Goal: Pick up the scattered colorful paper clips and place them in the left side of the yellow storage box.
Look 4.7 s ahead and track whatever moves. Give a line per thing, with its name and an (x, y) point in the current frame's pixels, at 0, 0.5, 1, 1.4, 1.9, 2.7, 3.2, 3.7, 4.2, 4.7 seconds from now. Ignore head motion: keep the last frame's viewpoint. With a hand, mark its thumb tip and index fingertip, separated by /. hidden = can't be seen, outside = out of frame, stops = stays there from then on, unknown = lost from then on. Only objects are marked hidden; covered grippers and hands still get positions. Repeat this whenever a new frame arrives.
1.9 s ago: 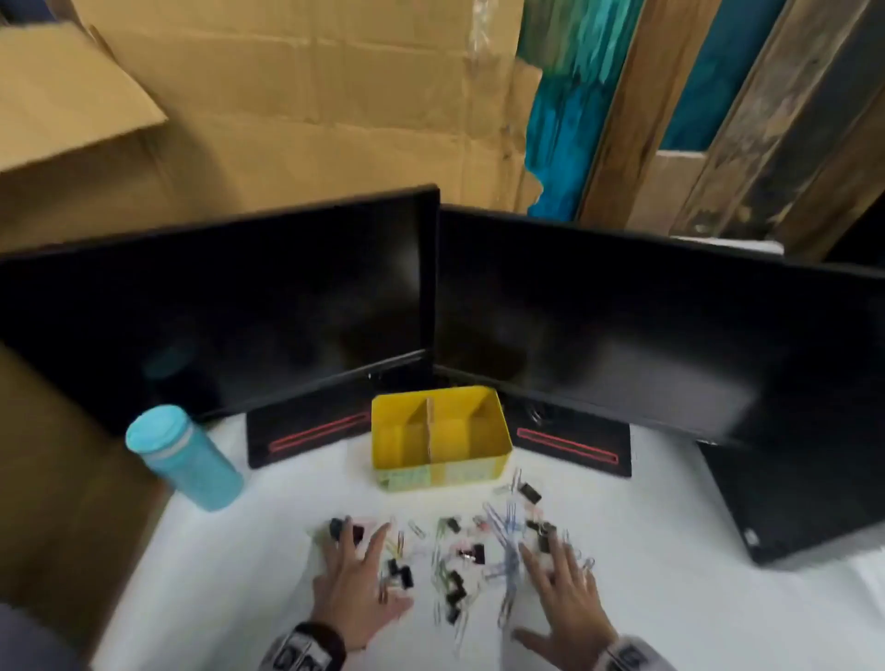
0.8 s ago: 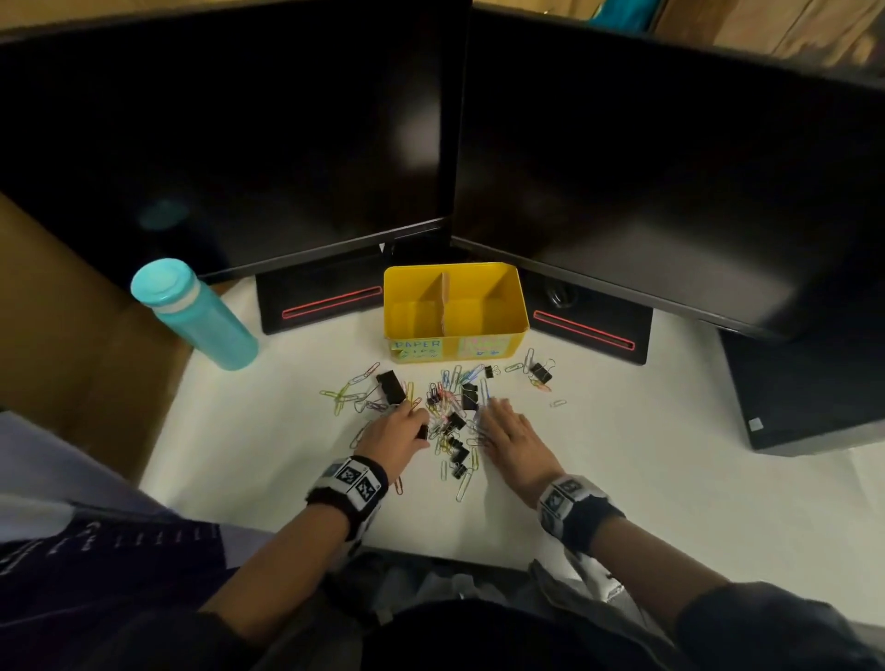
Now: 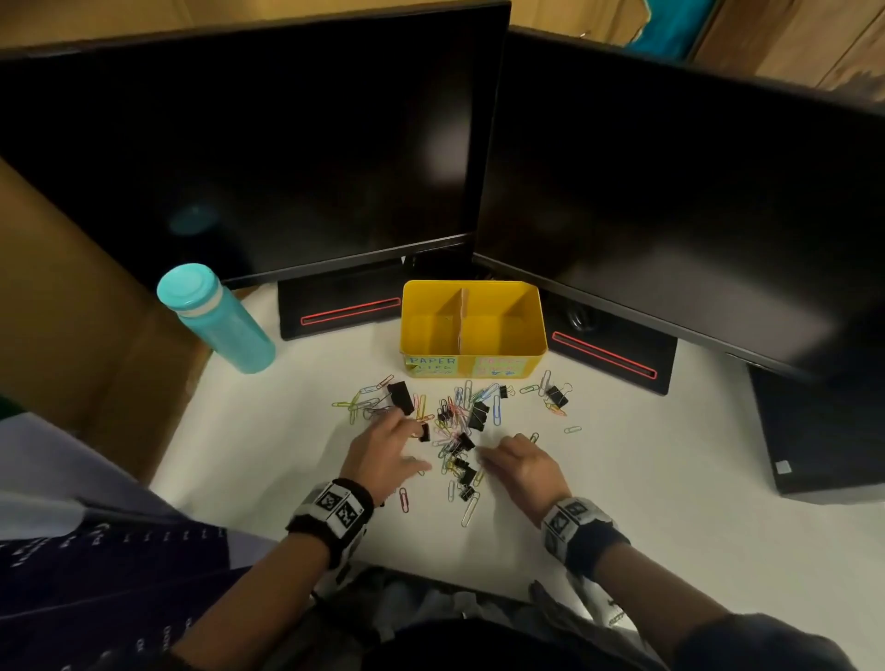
large black binder clip: (401, 397) (401, 397) (401, 397) (401, 397) (401, 397) (401, 397) (395, 396) (347, 380) (327, 375) (327, 375)
left hand: (431, 466)/(420, 433) (466, 472)/(459, 464) (430, 421)/(447, 404) (435, 431)/(468, 403) (441, 415)/(436, 421) (390, 320)/(395, 311) (408, 419)/(394, 383) (359, 394)/(346, 377) (376, 426)/(380, 420) (374, 526)/(358, 490)
right hand: (487, 462)/(481, 451) (515, 417)/(512, 413) (455, 303)/(450, 309) (511, 376)/(499, 368) (513, 436)/(508, 429) (488, 403)/(471, 393) (431, 391)/(422, 384) (468, 449)/(444, 420) (461, 435)/(464, 427) (467, 423)/(469, 415)

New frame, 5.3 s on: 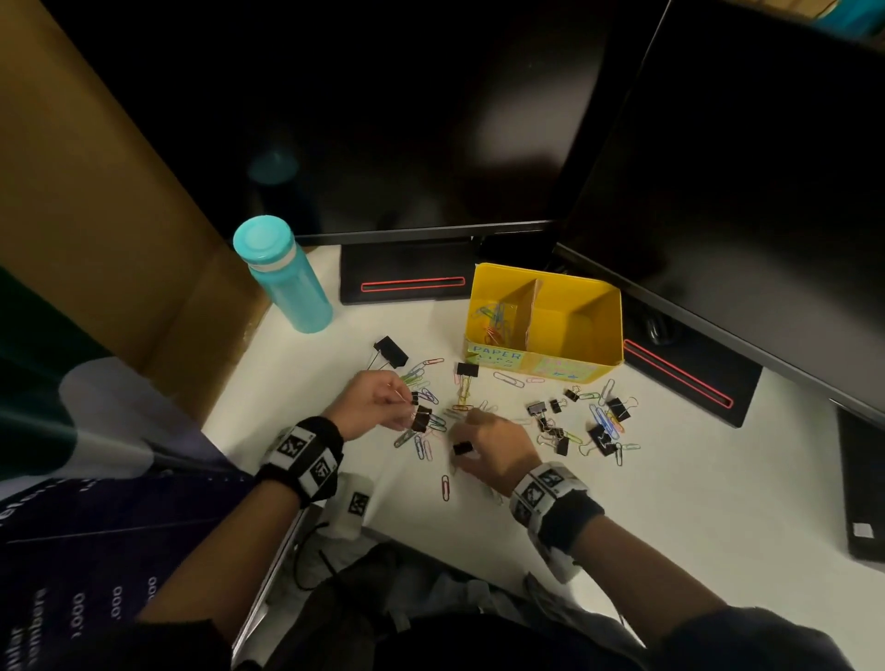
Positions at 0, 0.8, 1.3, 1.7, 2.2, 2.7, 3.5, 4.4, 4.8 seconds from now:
small black binder clip: (420, 418) (387, 398) stops
bunch of colorful paper clips: (431, 422) (431, 422) (431, 422) (487, 429) (476, 438) (474, 436) (502, 332) (498, 324) (498, 324)
left hand: (410, 411)/(408, 404) (407, 412)/(385, 389) (446, 408)/(435, 370) (470, 474)/(459, 406) (456, 442)/(453, 410) (457, 440)/(451, 433) (478, 332)/(472, 322) (464, 442)/(461, 435) (470, 427)/(467, 426)
right hand: (450, 452)/(454, 437) (490, 446)/(481, 442) (514, 423)/(493, 388) (501, 451)/(504, 427) (544, 404)/(544, 383) (490, 450)/(481, 417) (527, 344)/(527, 342) (503, 458)/(509, 452) (523, 337)/(528, 339)

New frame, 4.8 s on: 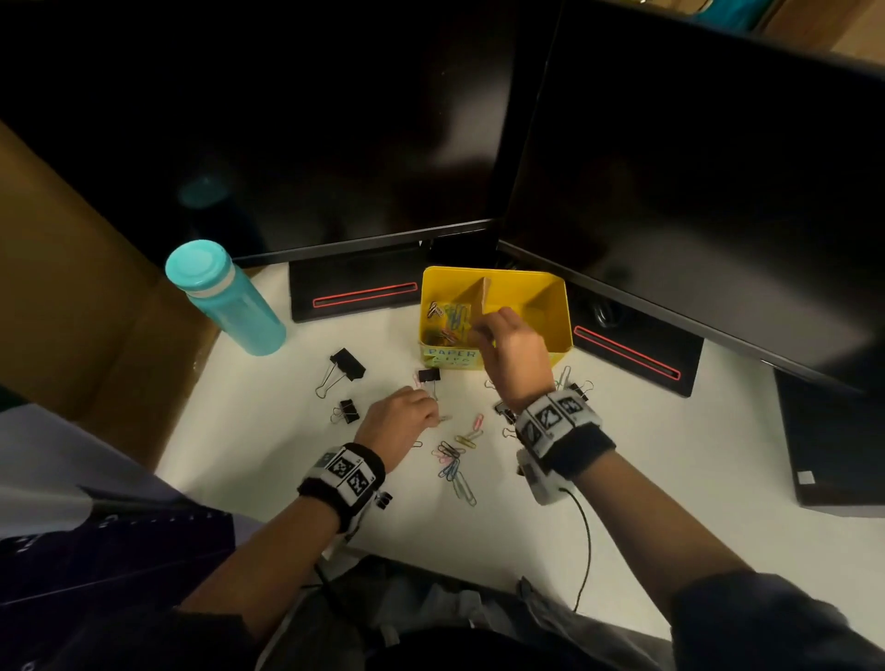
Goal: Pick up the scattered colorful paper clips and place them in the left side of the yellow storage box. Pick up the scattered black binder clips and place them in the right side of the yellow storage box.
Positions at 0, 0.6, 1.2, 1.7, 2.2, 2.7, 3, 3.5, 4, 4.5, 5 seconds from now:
left hand: (434, 430)/(430, 429) (409, 326)/(412, 323) (375, 404)/(409, 388) (401, 469)/(408, 431) (445, 460)/(436, 450) (432, 433)/(427, 437) (440, 335)/(440, 336) (454, 329)/(446, 312) (349, 404)/(350, 401) (348, 417)/(344, 422) (433, 430)/(432, 427)
right hand: (473, 334)/(478, 336) (487, 445)/(479, 436) (483, 433)/(440, 394) (464, 509)/(471, 443) (457, 474)/(465, 460) (481, 329)/(484, 330) (477, 393)/(473, 377) (433, 459)/(424, 417) (460, 412)/(461, 410) (466, 331)/(464, 318) (521, 456)/(511, 418)

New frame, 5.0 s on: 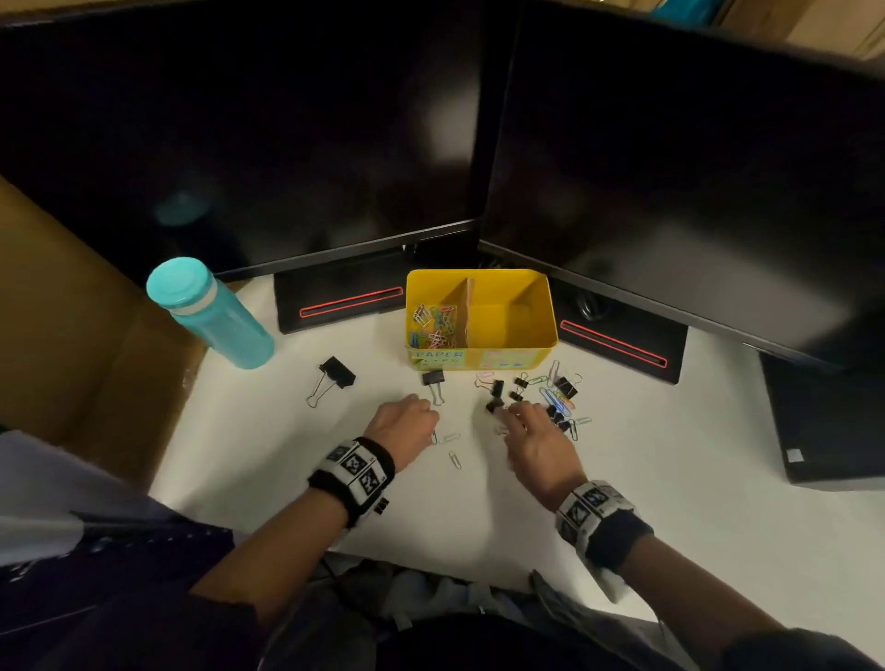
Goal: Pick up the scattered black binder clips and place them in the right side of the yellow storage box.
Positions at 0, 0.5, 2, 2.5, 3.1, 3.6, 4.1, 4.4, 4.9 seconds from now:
black binder clip: (559, 419) (624, 427) (655, 423) stops
left hand: (426, 432)/(425, 429) (487, 420)/(499, 417) (487, 433)/(482, 440) (448, 431)/(460, 426) (464, 372)/(448, 384) (465, 461)/(456, 446) (437, 461)/(448, 461) (465, 423)/(464, 426) (447, 322)/(449, 320)
right hand: (514, 452)/(502, 416) (575, 447)/(562, 411) (546, 420)/(547, 422) (468, 325)/(463, 308) (562, 388)/(551, 368) (559, 398)/(545, 362) (553, 442)/(554, 407) (533, 442)/(540, 422) (539, 440)/(539, 437)

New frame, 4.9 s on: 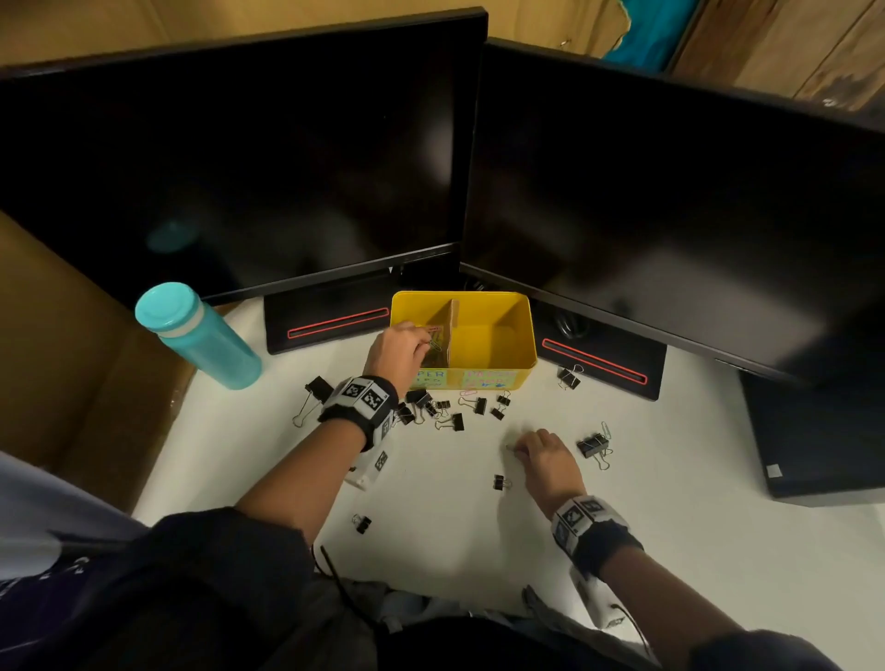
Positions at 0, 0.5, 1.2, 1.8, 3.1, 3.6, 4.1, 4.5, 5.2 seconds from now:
medium black binder clip: (416, 396) (416, 396) (416, 396) (416, 396) (416, 396) (415, 404) (413, 412) (401, 416) (399, 417)
left hand: (427, 342)/(430, 340) (413, 423)/(423, 428) (458, 448)/(491, 428) (442, 448)/(468, 433) (426, 346)/(427, 344) (395, 404)/(409, 396) (412, 445)/(412, 434) (395, 419)/(391, 414) (379, 440)/(356, 428)
right hand: (521, 457)/(521, 455) (432, 319)/(428, 318) (609, 436)/(611, 429) (590, 470)/(595, 467) (543, 512)/(528, 497) (433, 320)/(430, 322) (576, 494)/(582, 473) (540, 475)/(549, 470) (579, 343)/(569, 322)

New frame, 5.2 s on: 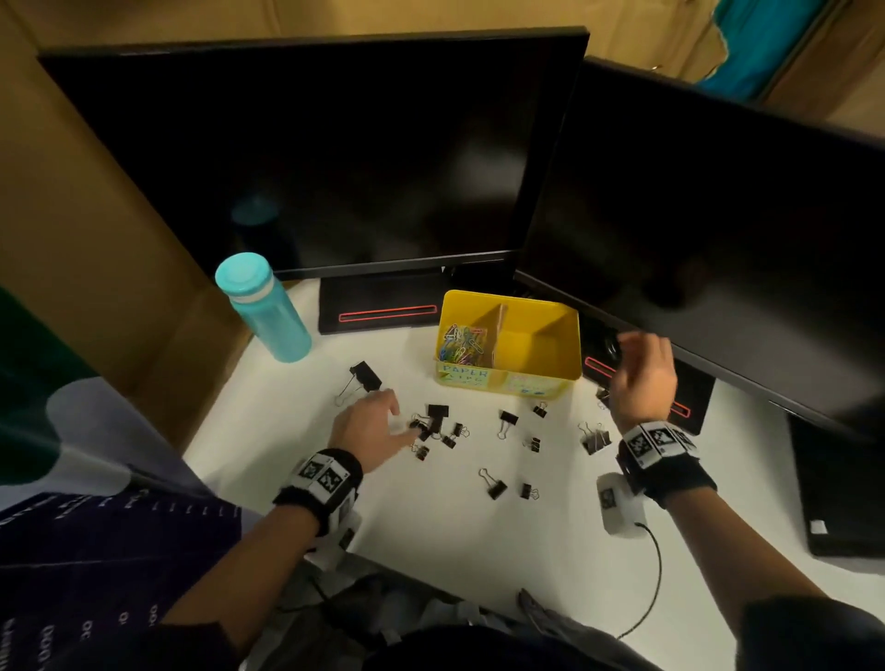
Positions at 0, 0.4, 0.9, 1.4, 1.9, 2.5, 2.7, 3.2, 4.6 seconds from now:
large black binder clip: (365, 376) (381, 382) (418, 405) (418, 405) (499, 340) (525, 363) stops
medium black binder clip: (437, 411) (437, 411) (437, 423) (420, 432) (423, 429) (427, 425) (432, 433) (444, 453) hidden
black binder clip: (604, 397) (604, 397) (552, 427) (563, 405) hidden hidden hidden hidden hidden
black binder clip: (596, 441) (591, 444) (560, 457) hidden hidden (548, 351) stops
small black binder clip: (420, 430) (420, 430) (431, 453) (434, 432) hidden hidden hidden hidden hidden
left hand: (417, 430)/(396, 414) (413, 435)/(405, 396) (437, 491)/(446, 411) (428, 447)/(433, 426) (521, 384)/(524, 354) (432, 461)/(425, 411) (476, 487)/(481, 420) (453, 468)/(453, 457) (464, 445)/(473, 441)
right hand: (629, 363)/(621, 341) (599, 440)/(583, 412) (544, 482)/(552, 408) (552, 410)/(556, 401) (589, 375)/(587, 355) (524, 457)/(527, 411) (521, 459)/(520, 435) (531, 501)/(523, 487) (534, 451)/(531, 401)

